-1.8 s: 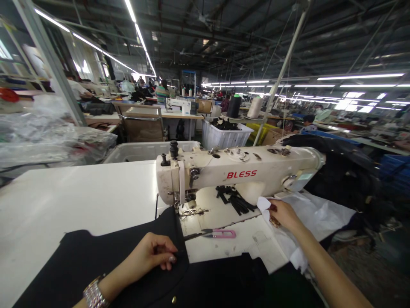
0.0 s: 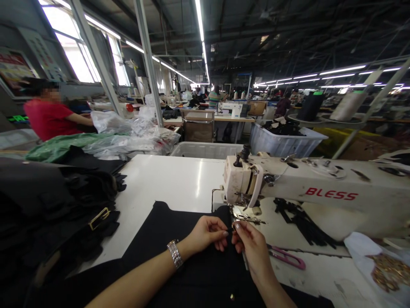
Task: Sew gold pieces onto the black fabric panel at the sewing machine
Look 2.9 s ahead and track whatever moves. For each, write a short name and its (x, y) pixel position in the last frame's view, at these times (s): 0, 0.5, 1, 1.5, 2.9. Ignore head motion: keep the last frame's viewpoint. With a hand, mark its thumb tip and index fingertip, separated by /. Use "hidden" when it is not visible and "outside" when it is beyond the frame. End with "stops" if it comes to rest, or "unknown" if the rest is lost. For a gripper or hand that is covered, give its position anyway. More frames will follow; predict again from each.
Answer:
small gold metal piece: (234, 224) (232, 230) (227, 234) (227, 234) hidden
left hand: (230, 233)/(226, 234) (227, 234)/(230, 234) (226, 239)/(224, 233) (226, 235)/(218, 230) (229, 221)/(225, 223)
right hand: (234, 224)/(233, 225) (230, 228)/(231, 231) (225, 231)/(226, 238) (227, 233)/(226, 236) (243, 290)/(238, 265)

